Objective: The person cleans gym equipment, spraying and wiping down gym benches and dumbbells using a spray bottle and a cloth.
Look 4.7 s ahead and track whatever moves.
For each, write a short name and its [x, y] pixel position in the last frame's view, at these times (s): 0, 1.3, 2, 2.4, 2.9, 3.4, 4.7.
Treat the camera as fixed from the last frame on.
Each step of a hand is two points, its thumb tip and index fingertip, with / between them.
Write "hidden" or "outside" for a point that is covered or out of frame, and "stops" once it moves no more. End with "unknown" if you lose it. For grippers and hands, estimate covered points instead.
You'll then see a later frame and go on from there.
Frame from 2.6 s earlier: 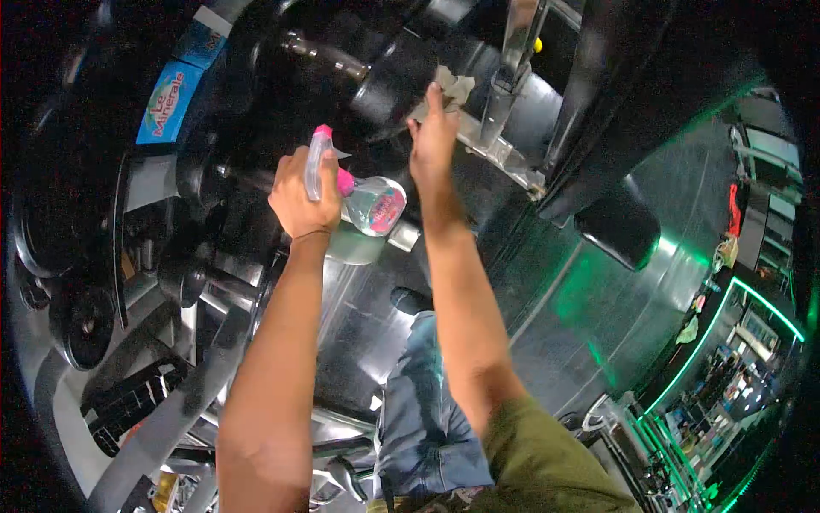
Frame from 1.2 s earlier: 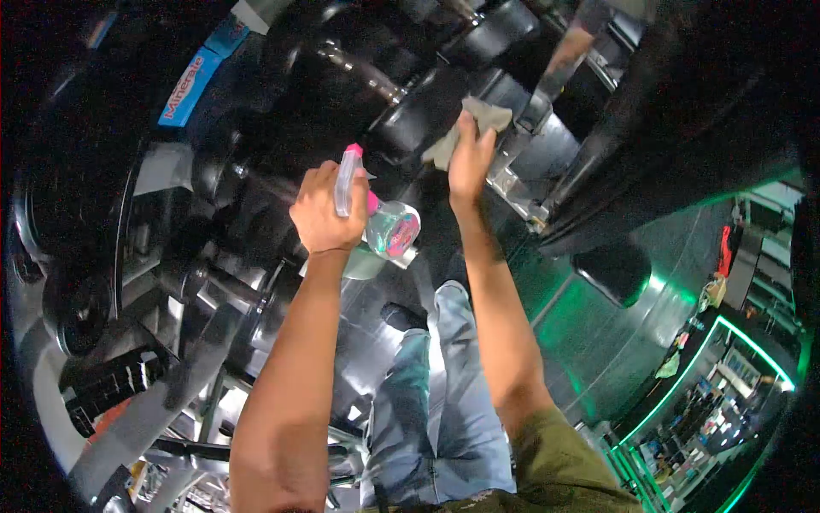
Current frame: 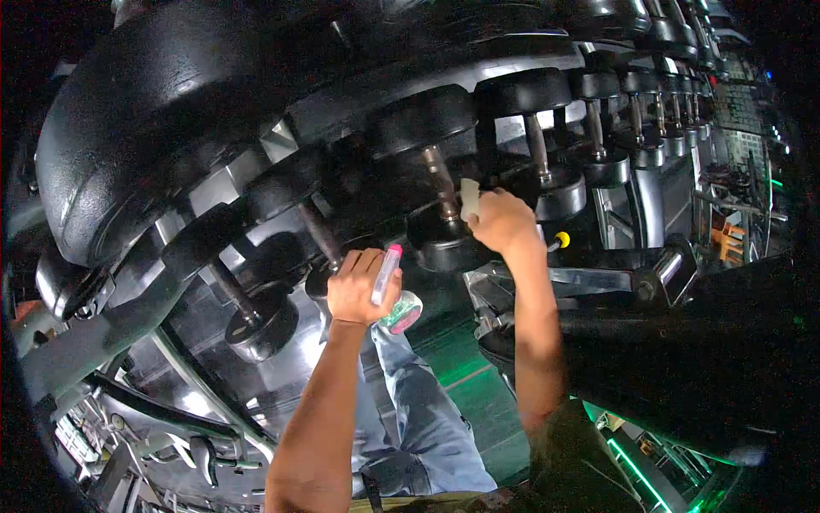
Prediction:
clear spray bottle with pink nozzle: [396, 298] [399, 297] [399, 296] [399, 296] [396, 297] [372, 295] [325, 213]
gray-green cleaning cloth: [470, 200] [451, 186] [470, 188] [431, 175] [465, 182] [486, 234] [408, 174]
left hand: [396, 269]/[387, 256] [398, 269]/[388, 255] [398, 269]/[388, 252] [398, 268]/[386, 253] [399, 273]/[389, 256] [358, 252]/[379, 249] [342, 166]/[332, 159]
right hand: [474, 215]/[487, 211] [449, 194]/[447, 173] [465, 212]/[479, 194] [429, 195]/[419, 178] [454, 187]/[461, 171] [502, 216]/[503, 204] [415, 151]/[404, 153]

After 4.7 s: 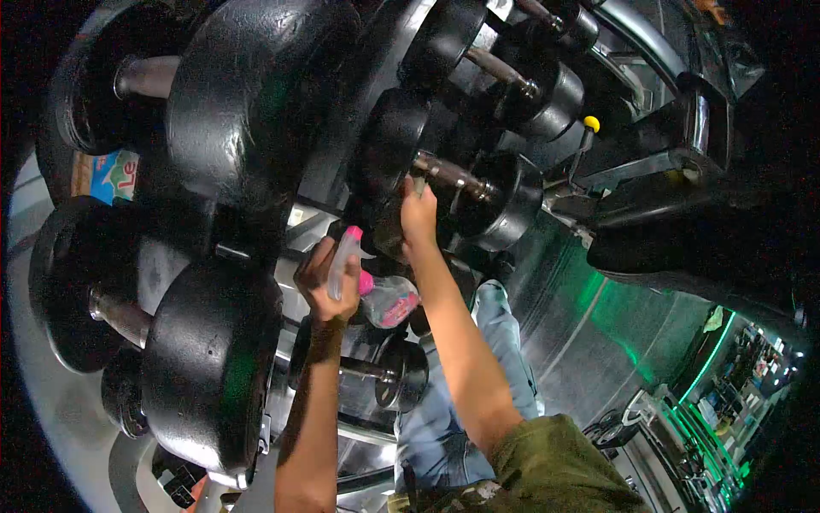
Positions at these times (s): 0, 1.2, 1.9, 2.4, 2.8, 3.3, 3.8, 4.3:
gray-green cleaning cloth: [418, 190] [438, 165] [434, 104] [406, 160] [416, 103] [418, 164] [420, 171] [426, 166]
left hand: [357, 248]/[347, 243] [359, 242]/[347, 246] [365, 247]/[344, 237] [363, 241]/[344, 236] [363, 239]/[346, 236] [350, 247]/[342, 258] [344, 254]/[330, 252] [348, 251]/[338, 243]
right hand: [405, 169]/[400, 174] [428, 119]/[433, 119] [414, 83]/[428, 72] [402, 191]/[384, 153] [415, 118]/[407, 80] [364, 211]/[347, 197] [373, 218]/[362, 207] [373, 208]/[356, 203]

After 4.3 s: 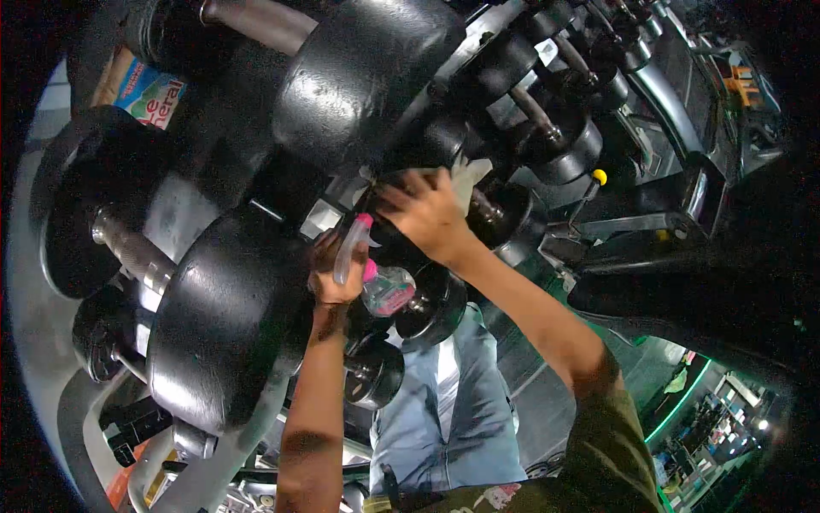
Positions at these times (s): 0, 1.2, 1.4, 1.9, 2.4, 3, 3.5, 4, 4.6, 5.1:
clear spray bottle with pink nozzle: [375, 276] [710, 487] hidden hidden hidden hidden hidden hidden hidden hidden
gray-green cleaning cloth: [455, 181] [709, 388] [725, 380] [771, 352] hidden hidden hidden hidden hidden hidden
right hand: [397, 207]/[382, 198] [721, 386]/[713, 365] [737, 379]/[727, 356] [772, 361]/[774, 335] unknown

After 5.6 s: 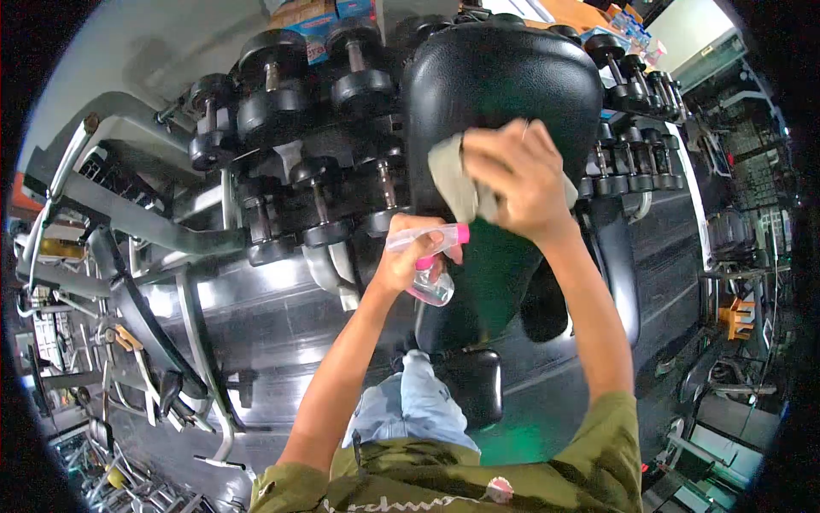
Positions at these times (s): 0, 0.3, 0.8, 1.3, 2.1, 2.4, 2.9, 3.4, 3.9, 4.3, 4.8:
clear spray bottle with pink nozzle: [429, 264] [427, 262] [428, 265] [444, 268] [511, 360] [518, 364] [548, 375] [561, 365] [571, 365] [585, 354] [586, 311]
gray-green cleaning cloth: [468, 180] [487, 128] [497, 116] [467, 118] [495, 237] [516, 252] [531, 253] [548, 227] [562, 216] [555, 182] [544, 188]
left hand: [438, 232]/[453, 249] [443, 235]/[453, 254] [449, 243]/[457, 254] [452, 232]/[460, 248] [490, 355]/[488, 334] [502, 351]/[499, 334] [534, 361]/[534, 345] [543, 355]/[545, 339] [551, 363]/[554, 341] [564, 357]/[568, 336] [563, 313]/[562, 296]
right hand: [475, 180]/[466, 161] [485, 130]/[477, 96] [486, 111]/[497, 59] [458, 103]/[453, 74] [468, 215]/[460, 209] [510, 229]/[501, 225] [528, 238]/[521, 233] [555, 216]/[544, 210] [572, 203]/[568, 212] [551, 197]/[565, 181] [541, 198]/[556, 185]

